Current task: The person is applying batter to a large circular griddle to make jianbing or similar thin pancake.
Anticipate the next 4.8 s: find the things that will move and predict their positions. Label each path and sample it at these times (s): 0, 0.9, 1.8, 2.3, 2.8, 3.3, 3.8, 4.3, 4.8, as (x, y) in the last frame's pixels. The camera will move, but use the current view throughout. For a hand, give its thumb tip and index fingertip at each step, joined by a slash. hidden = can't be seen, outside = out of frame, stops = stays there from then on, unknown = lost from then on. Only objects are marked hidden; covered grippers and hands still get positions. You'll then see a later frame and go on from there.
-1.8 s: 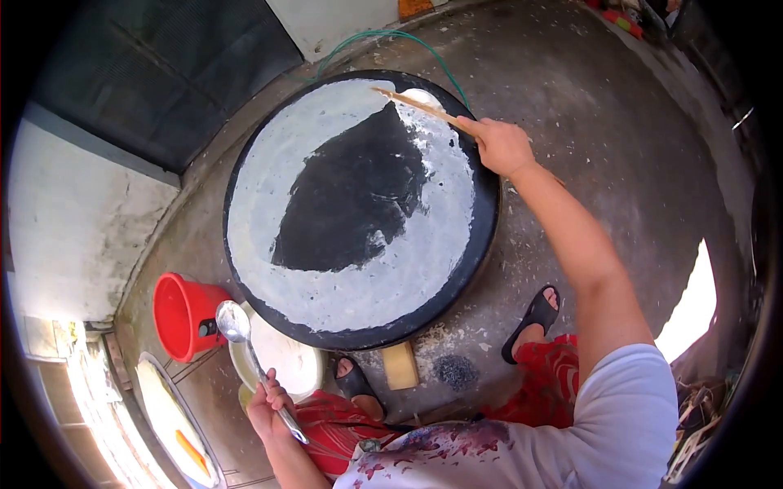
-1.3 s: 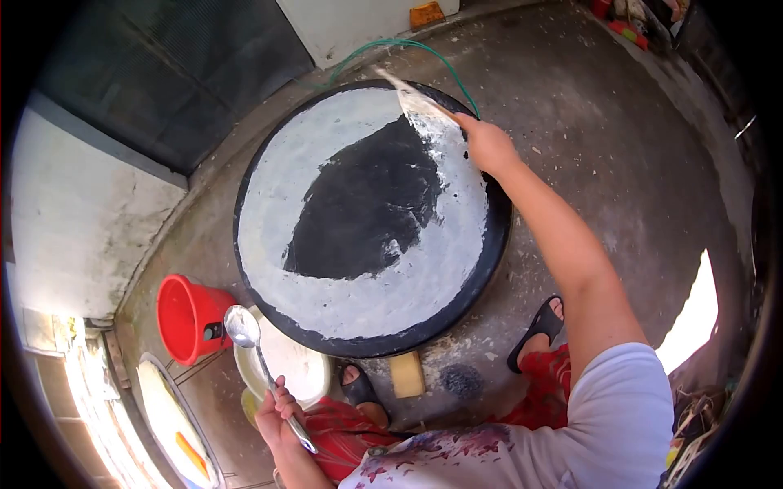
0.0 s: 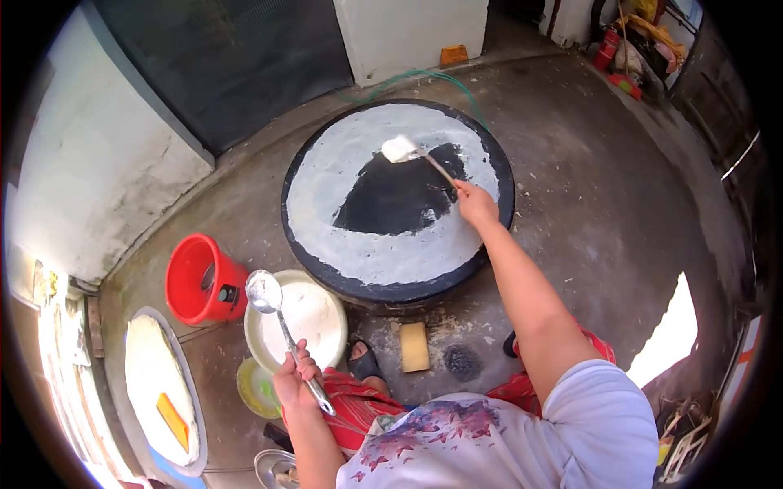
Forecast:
long wooden batter spreader: (445, 175) (408, 209) (432, 221) (427, 229) (422, 232) (454, 214) (484, 197) (486, 201) (500, 208)
right hand: (454, 193)/(449, 186) (429, 221)/(423, 213) (453, 232)/(442, 224) (442, 263)/(435, 242) (447, 259)/(439, 240) (473, 246)/(467, 228) (497, 234)/(497, 214) (508, 217)/(501, 211) (518, 233)/(514, 224)

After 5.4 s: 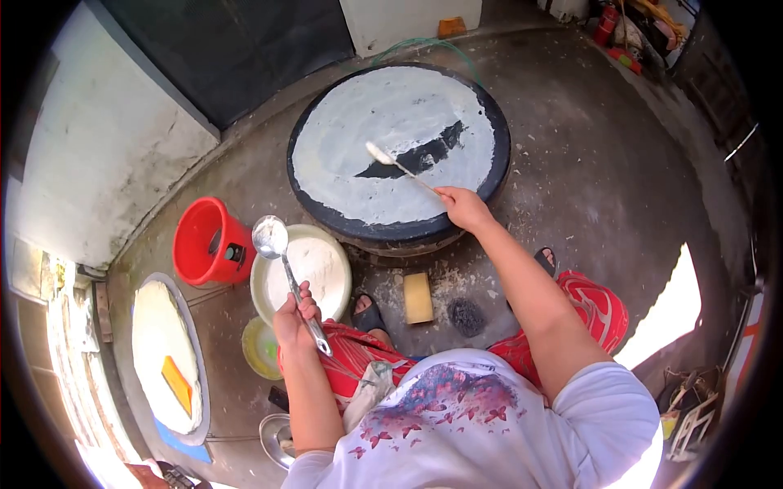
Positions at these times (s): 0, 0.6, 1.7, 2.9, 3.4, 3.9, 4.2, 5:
long wooden batter spreader: (426, 186) (418, 204) (486, 176) (491, 208) (436, 225) (411, 246) (452, 211) (443, 196)
metal ladle: (291, 280) (290, 282) hidden (298, 278) (338, 264) (367, 229) (327, 228) (297, 308)
right hand: (444, 197)/(438, 191) (445, 234)/(435, 213) (501, 207)/(501, 195) (497, 228)/(491, 218) (458, 248)/(455, 238) (423, 257)/(418, 246) (451, 233)/(450, 221) (459, 249)/(464, 209)

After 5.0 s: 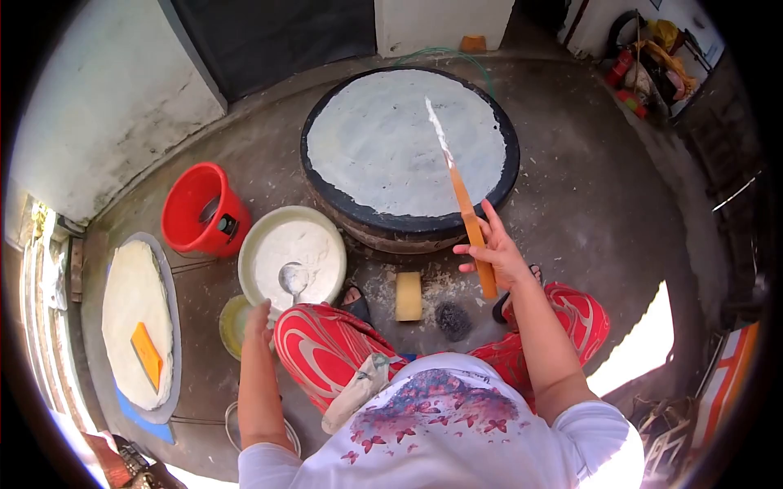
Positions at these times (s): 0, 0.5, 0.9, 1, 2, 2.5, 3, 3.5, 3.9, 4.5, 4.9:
long wooden batter spreader: (462, 196) (469, 163) (463, 150) (458, 150) (460, 153) (436, 170) (456, 164) (403, 164) (378, 160) (425, 199) (443, 203)
left hand: (270, 296)/(276, 297) (342, 178)/(346, 169) (361, 185)/(367, 183) (361, 186)/(368, 184) stops
right hand: (472, 248)/(479, 211) (477, 190)/(472, 175) (470, 166)/(467, 157) (464, 170)/(462, 160) (473, 173)/(471, 167) (461, 192)/(453, 181) (472, 185)/(465, 176) (419, 182)/(410, 171) (393, 182)/(389, 172) (446, 233)/(438, 221) (461, 236)/(457, 223)

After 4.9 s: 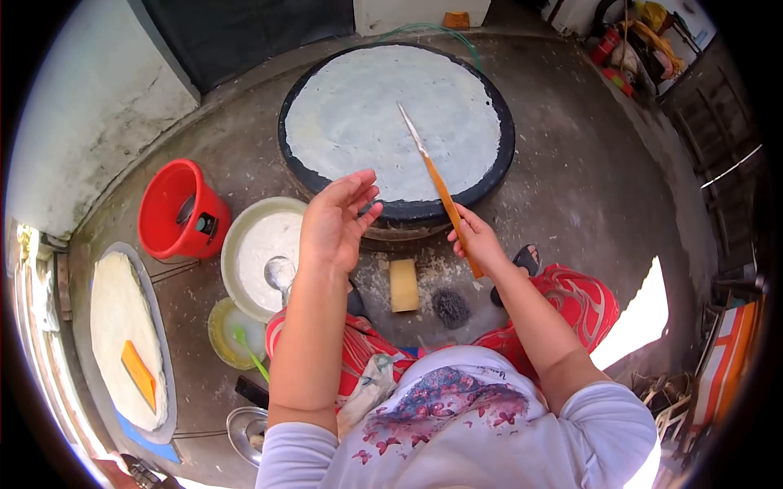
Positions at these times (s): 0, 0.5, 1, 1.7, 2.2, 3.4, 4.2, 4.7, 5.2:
long wooden batter spreader: (439, 186) (434, 192) (472, 202) (508, 221) (505, 183) (500, 173) (402, 204) (307, 244) (305, 243)
left hand: (356, 178)/(365, 174) (355, 180)/(364, 176) (355, 185)/(365, 179) (364, 189)/(376, 184) (356, 188)/(368, 182) (367, 185)/(377, 180) (373, 192)/(383, 185) (363, 185)/(372, 180) (133, 259)/(132, 246)
right hand: (461, 221)/(455, 207) (458, 230)/(454, 209) (493, 250)/(490, 231) (512, 266)/(508, 251) (516, 220)/(510, 207) (502, 208)/(501, 191) (442, 240)/(433, 225) (349, 285)/(343, 275) (427, 314)/(423, 306)

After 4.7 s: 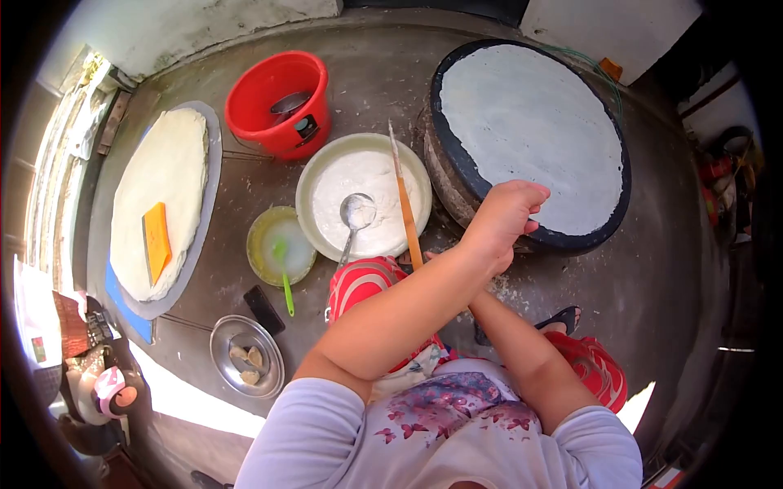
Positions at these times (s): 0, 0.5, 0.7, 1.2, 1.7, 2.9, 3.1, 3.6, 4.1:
orange plastic scraper: (155, 243) (155, 243) (155, 243) (155, 232) (285, 181) (634, 147) (631, 129) (573, 60) (419, 84)
left hand: (542, 193)/(547, 192) (248, 125)/(250, 109) (185, 207)/(173, 204) (159, 257)/(161, 260) (227, 237)/(227, 218) (453, 246)/(431, 210) (464, 221)/(445, 188) (454, 200)/(436, 175) (443, 218)/(427, 189)
right hand: (430, 261)/(425, 247) (472, 321)/(471, 312) (475, 323)/(474, 315) (473, 320)/(472, 309) (478, 276)/(496, 247) (644, 152)/(657, 146) (638, 131)/(648, 122) (583, 59)/(584, 45) (440, 67)/(419, 60)

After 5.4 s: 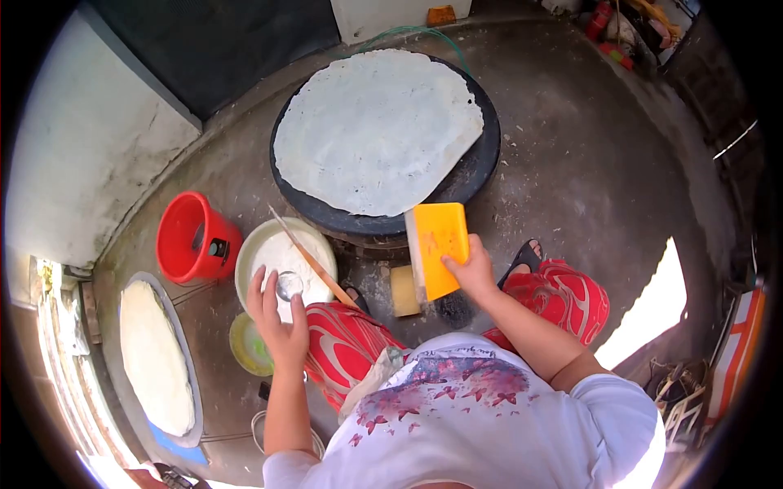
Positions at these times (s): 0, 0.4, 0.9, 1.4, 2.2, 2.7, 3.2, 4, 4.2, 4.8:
orange plastic scraper: (438, 249) (424, 272) (419, 272) (413, 270) (410, 280) (407, 285) stops
large thin pancake: (377, 132) (376, 134) (379, 122) (388, 94) (368, 149) (265, 99) (374, 151) stops
left hand: (296, 296)/(278, 273) (351, 215)/(362, 196) (354, 161)/(353, 159) (348, 102)/(350, 94) (289, 185)/(287, 189) outside (417, 225)/(409, 202) (362, 195)/(366, 183) (372, 179)/(379, 169) (396, 180)/(400, 171)
right hand: (448, 253)/(464, 241) (442, 280)/(450, 261) (437, 285)/(441, 266) (434, 285)/(438, 267) (431, 296)/(435, 280) (429, 298)/(432, 282) (432, 303)/(433, 288) unknown

